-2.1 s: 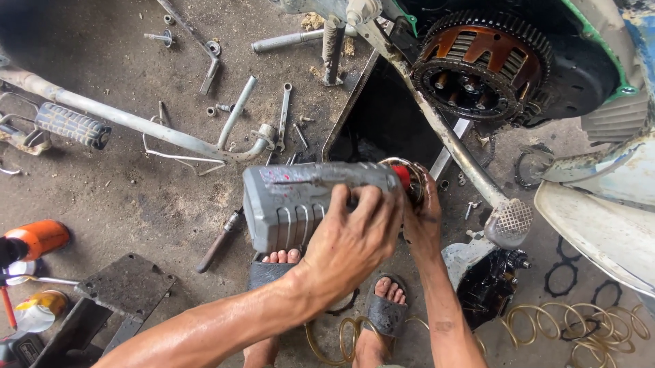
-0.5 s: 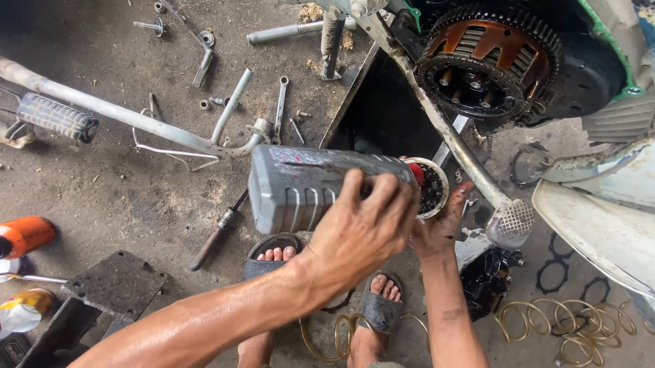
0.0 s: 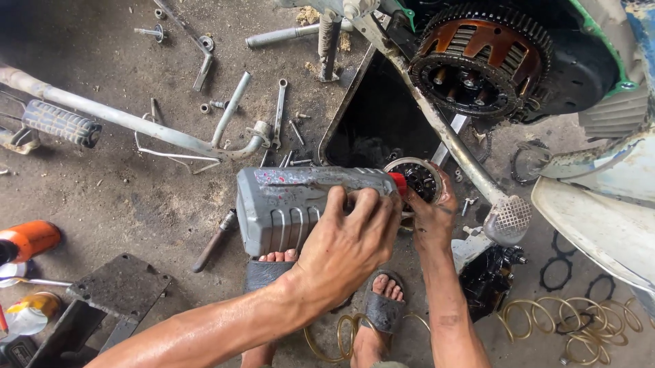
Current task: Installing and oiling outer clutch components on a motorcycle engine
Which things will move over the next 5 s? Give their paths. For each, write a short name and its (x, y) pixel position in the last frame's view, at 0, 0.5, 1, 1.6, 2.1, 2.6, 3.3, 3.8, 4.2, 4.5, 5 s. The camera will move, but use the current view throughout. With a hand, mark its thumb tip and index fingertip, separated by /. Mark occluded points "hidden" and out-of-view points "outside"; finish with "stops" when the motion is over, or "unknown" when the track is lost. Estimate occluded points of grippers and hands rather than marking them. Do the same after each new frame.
grey oil bottle with red cap: (312, 208) (310, 208) (305, 215) (298, 207) (296, 202) (314, 194) (105, 218) (108, 212) stops
round metal clutch pressure plate: (413, 184) (410, 173) (419, 185) (406, 176) (403, 189) (396, 161) (406, 162) (431, 167) (466, 188) (504, 182) (509, 197)
air blow gun with coiled hose: hidden hidden hidden hidden hidden hidden (305, 275) (310, 276) (338, 285) (350, 291) (455, 283)
left hand: (373, 225)/(387, 193) (362, 224)/(375, 198) (364, 236)/(376, 206) (352, 217)/(372, 188) (360, 217)/(368, 192) (350, 204)/(361, 175) (127, 237)/(62, 255) (321, 277)/(323, 252) (350, 292)/(341, 280) (374, 280)/(371, 263) (475, 283)/(472, 245)
right hand: (406, 188)/(428, 164) (433, 177)/(444, 171) (438, 168)/(429, 170) (397, 190)/(419, 153) (423, 170)/(413, 172) (379, 182)/(372, 183) (408, 181)/(413, 169) (425, 185)/(437, 179) (478, 193)/(472, 185) (498, 179)/(504, 185) (513, 185)/(524, 188)

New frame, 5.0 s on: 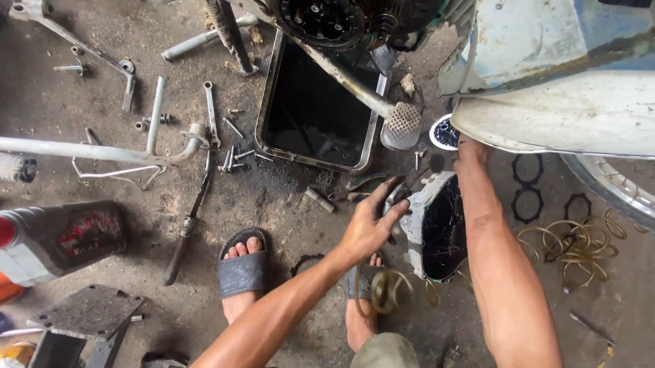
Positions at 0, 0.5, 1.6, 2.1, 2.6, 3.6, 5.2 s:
round metal clutch pressure plate: (448, 133) (452, 131) (454, 128) (461, 131) (479, 151) (332, 215) (302, 201)
air blow gun with coiled hose: (389, 208) (419, 175) (401, 154) (404, 162) (331, 195) (291, 218) (291, 218)
left hand: (406, 203)/(401, 171) (436, 169)/(419, 155) (418, 153)/(414, 140) (414, 163)/(407, 142) (358, 187)/(346, 172) (297, 225)/(308, 218) (273, 220)/(274, 215)
right hand: (446, 120)/(459, 120) (456, 119)/(471, 116) (470, 115)/(470, 118) (469, 124)/(454, 120) (484, 143)/(471, 143) (351, 229)/(359, 204) unknown

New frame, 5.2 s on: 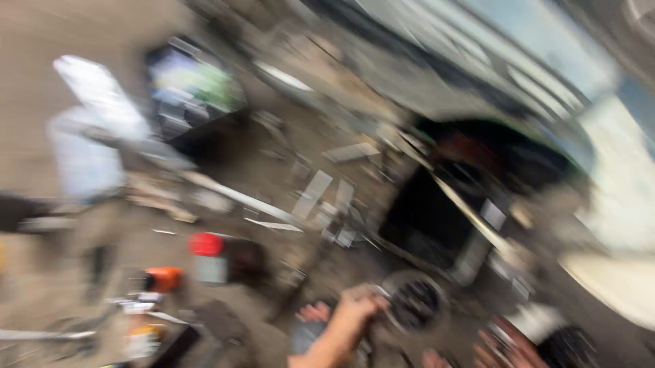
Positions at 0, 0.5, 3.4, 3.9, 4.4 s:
round metal clutch pressure plate: (413, 302) (434, 315) (426, 320) (431, 316) (420, 302)
left hand: (384, 309)/(386, 305) (408, 318)/(408, 315) (417, 328)/(419, 311) (426, 324)/(420, 307) (411, 308)/(409, 294)

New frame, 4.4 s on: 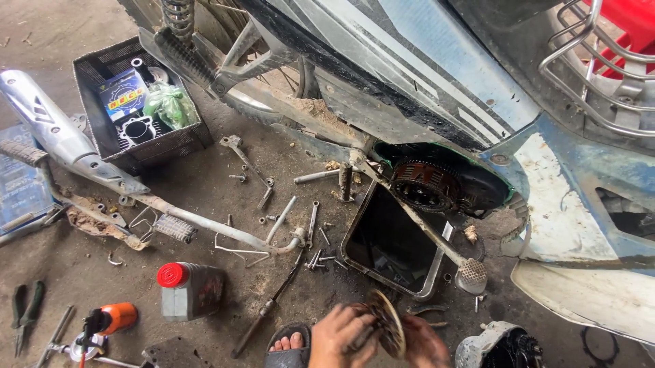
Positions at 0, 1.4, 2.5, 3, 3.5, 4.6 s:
round metal clutch pressure plate: (386, 323) (403, 219) (410, 205) (413, 204) (413, 202) (403, 197)
left hand: (378, 331)/(375, 317) (402, 232)/(386, 219) (408, 219)/(402, 211) (412, 216)/(408, 211) (409, 215)/(407, 210) (409, 213)/(400, 212)
right hand: (405, 346)/(406, 322) (415, 215)/(436, 185) (416, 226)/(427, 189) (411, 229)/(422, 189) (412, 219)/(420, 190) (426, 204)/(424, 189)

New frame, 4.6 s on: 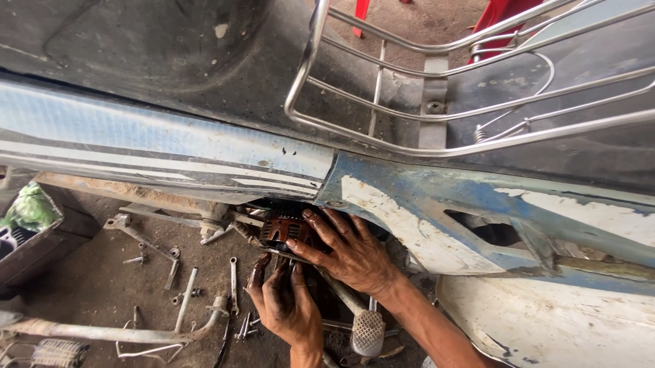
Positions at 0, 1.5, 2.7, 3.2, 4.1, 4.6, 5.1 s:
round metal clutch pressure plate: (283, 251) (285, 249) (287, 260) (291, 255) (291, 246) (292, 251) (292, 266)
left hand: (296, 267)/(284, 271) (289, 262)/(275, 263) (286, 271)/(288, 266) (291, 268)/(293, 264) (296, 260)/(292, 261) (296, 265)/(291, 264) (293, 279)/(297, 279)
right hand: (313, 251)/(292, 244) (301, 270)/(292, 237) (302, 270)/(294, 237) (309, 268)/(296, 239) stops

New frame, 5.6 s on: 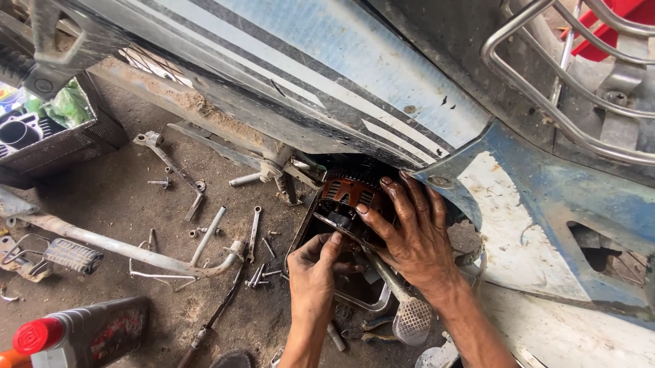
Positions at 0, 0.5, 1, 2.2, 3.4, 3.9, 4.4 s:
round metal clutch pressure plate: (343, 228) (344, 227) (340, 226) (342, 212) (354, 212) stops
left hand: (340, 238)/(348, 240) (337, 234)/(346, 237) (336, 232)/(344, 237) (364, 228)/(321, 207) (329, 228)/(323, 226) (325, 226)/(320, 224) outside/(252, 360)
right hand: (354, 243)/(363, 207) (362, 238)/(359, 207) (356, 239)/(356, 208) (370, 238)/(365, 208) (374, 229)/(387, 212) (379, 240)/(391, 218) outside

